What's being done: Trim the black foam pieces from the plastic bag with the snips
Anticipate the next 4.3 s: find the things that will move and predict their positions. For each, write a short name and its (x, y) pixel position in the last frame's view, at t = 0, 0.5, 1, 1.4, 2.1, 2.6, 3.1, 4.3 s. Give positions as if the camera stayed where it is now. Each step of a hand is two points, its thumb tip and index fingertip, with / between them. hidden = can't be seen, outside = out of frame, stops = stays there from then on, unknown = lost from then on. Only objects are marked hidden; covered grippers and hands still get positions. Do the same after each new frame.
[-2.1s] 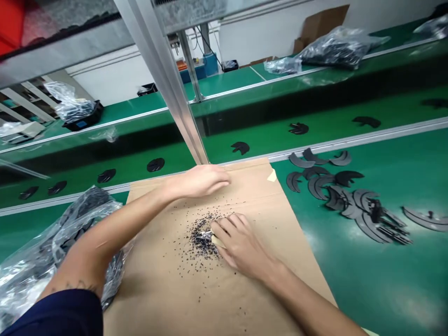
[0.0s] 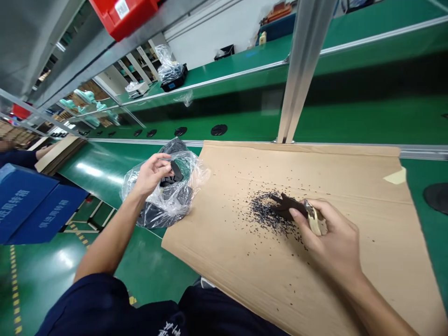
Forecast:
snips with cream handles: (313, 217) (311, 214) (302, 219) (296, 226) (291, 239) (288, 239) (286, 237) (281, 229)
black crescent piece set: (288, 207) (283, 219) (280, 222) (277, 224) (273, 234) (271, 237) (272, 235) (261, 229)
black oval disc: (175, 172) (256, 212) (261, 216) (259, 219) (255, 224) (252, 227) (255, 226) (250, 222)
left hand: (174, 166)/(176, 162) (255, 206)/(251, 193) (265, 211)/(267, 198) (265, 223)/(271, 216) (267, 231)/(271, 214) (262, 230)/(268, 220) (262, 229)/(270, 220) (263, 230)/(269, 217)
right hand: (293, 207)/(297, 206) (284, 211)/(291, 211) (274, 216)/(283, 216) (273, 224)/(276, 216) (274, 230)/(270, 228) (271, 233)/(266, 228) (269, 234)/(266, 229) (277, 224)/(270, 217)

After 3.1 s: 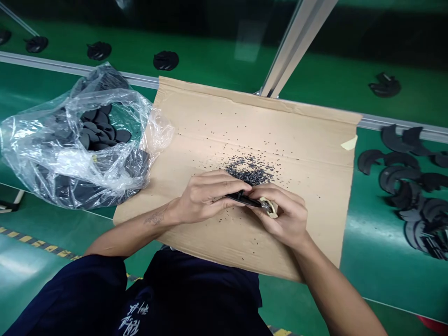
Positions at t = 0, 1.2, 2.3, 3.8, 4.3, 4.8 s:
snips with cream handles: (268, 206) (260, 195) (264, 198) (265, 197) (262, 200) (269, 185)
black crescent piece set: (248, 200) (238, 194) (237, 190) (244, 198) (244, 199) (204, 120)
black oval disc: (237, 197) (231, 194) (229, 188) (237, 197) (237, 198) (197, 119)
left hand: (246, 202)/(256, 192) (245, 202)/(253, 187) (239, 189)/(244, 183) (234, 195)/(256, 190) (237, 196)/(256, 191) (201, 114)/(216, 110)
right hand: (249, 202)/(248, 200) (256, 190)/(250, 184) (255, 191)/(252, 190) (274, 188)/(261, 183) (270, 188)/(260, 188) (278, 181)/(269, 178)

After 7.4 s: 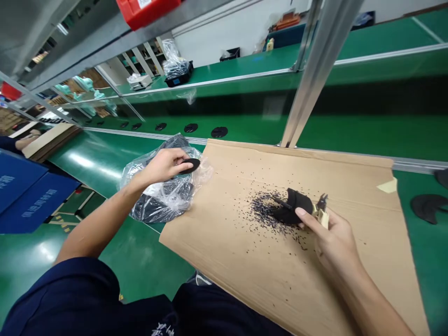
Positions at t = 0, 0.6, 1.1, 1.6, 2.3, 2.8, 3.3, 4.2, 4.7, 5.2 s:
snips with cream handles: (322, 213) (296, 241) (302, 217) (306, 217) (302, 221) (302, 223) (296, 235) (290, 236) (292, 228) (283, 230)
black crescent piece set: (291, 207) (279, 215) (278, 214) (283, 215) (280, 215) (280, 216) (273, 225) (268, 229) (270, 226) (263, 227)
black oval disc: (188, 165) (264, 207) (264, 210) (267, 209) (262, 209) (260, 210) (260, 217) (257, 222) stops
left hand: (193, 165)/(188, 166) (263, 199)/(261, 205) (263, 203)/(261, 207) (259, 212)/(266, 209) (263, 215)/(263, 197) (264, 213)/(268, 208) (266, 225)/(272, 212) (266, 228)/(271, 218) stops
right hand: (293, 203)/(303, 213) (291, 224)/(277, 215) (278, 213)/(285, 214) (282, 211)/(290, 216) (276, 213)/(280, 210) (277, 216)/(282, 212) (278, 226)/(274, 222) (271, 230)/(269, 227) (269, 225)/(271, 223) (275, 225)/(270, 217)

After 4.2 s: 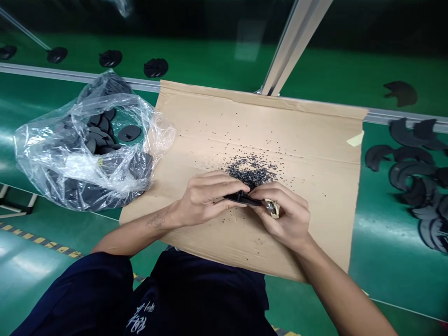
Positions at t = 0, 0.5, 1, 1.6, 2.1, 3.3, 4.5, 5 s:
snips with cream handles: (272, 207) (275, 201) (262, 198) (260, 202) (270, 189) (265, 194) (271, 185) (272, 185)
black crescent piece set: (247, 199) (249, 197) (241, 197) (243, 203) (241, 187) (242, 197) (214, 137) (180, 68)
black oval disc: (236, 197) (236, 197) (233, 197) (236, 203) (230, 188) (231, 193) (208, 136) (178, 68)
left hand: (247, 203)/(252, 192) (247, 208)/(256, 189) (242, 202)/(253, 189) (245, 210)/(251, 198) (244, 197)/(248, 183) (230, 192)/(243, 188) (211, 139)/(221, 140) (213, 53)/(209, 64)
right hand: (251, 202)/(249, 200) (249, 199)/(252, 196) (255, 193)/(250, 186) (260, 194)/(250, 194) (262, 188)/(264, 181) (259, 193)/(259, 183) (270, 181)/(271, 173) (275, 187)/(271, 180)

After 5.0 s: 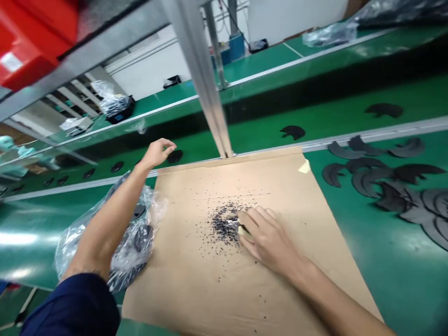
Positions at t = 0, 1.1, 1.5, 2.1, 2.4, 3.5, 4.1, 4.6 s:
snips with cream handles: (238, 224) (257, 219) (244, 222) (247, 217) (244, 219) (235, 228) (238, 242) (236, 245)
black crescent piece set: (293, 132) (234, 203) (232, 214) (235, 216) (233, 222) (229, 231) (229, 242) (226, 244)
black oval disc: (139, 211) (139, 211) (146, 210) (160, 208) (191, 221) (203, 232) (199, 240) (199, 242)
left hand: (178, 149)/(179, 153) (230, 195)/(225, 197) (140, 208)/(138, 214) (156, 204)/(160, 206) (199, 217)/(197, 212) (210, 229)/(215, 217) (214, 245)/(215, 227) (209, 247)/(214, 233)
right hand: (241, 225)/(236, 219) (243, 220)/(243, 208) (227, 222)/(233, 217) (227, 217)/(246, 225) (225, 221)/(240, 225) (216, 234)/(226, 229) (224, 242)/(220, 240) (223, 244)/(218, 243)

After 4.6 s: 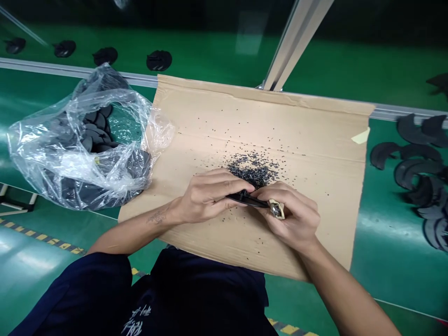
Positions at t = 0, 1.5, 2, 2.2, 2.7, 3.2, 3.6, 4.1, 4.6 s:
snips with cream handles: (276, 208) (262, 196) (261, 199) (263, 192) (265, 194) (256, 209) (260, 216) (264, 196) (264, 199)
black crescent piece set: (251, 200) (242, 195) (241, 197) (237, 196) (241, 189) (245, 190) (249, 190) (249, 198) (252, 206)
black oval disc: (238, 196) (235, 194) (235, 197) (230, 196) (231, 189) (239, 188) (242, 189) (241, 197) (244, 203)
left hand: (245, 203)/(263, 192) (244, 200)/(254, 190) (244, 204)/(254, 193) (243, 201)/(253, 191) (240, 193)/(250, 182) (235, 187)/(249, 184) (229, 185)/(249, 182) (228, 190)/(254, 186) (234, 194)/(258, 193)
right hand: (254, 202)/(253, 200) (259, 188)/(256, 187) (261, 188)/(257, 192) (267, 184)/(260, 188) (254, 191)/(252, 185) (259, 193)/(251, 192) (258, 199)/(250, 200) (265, 187)/(257, 184) (263, 187)/(259, 187)

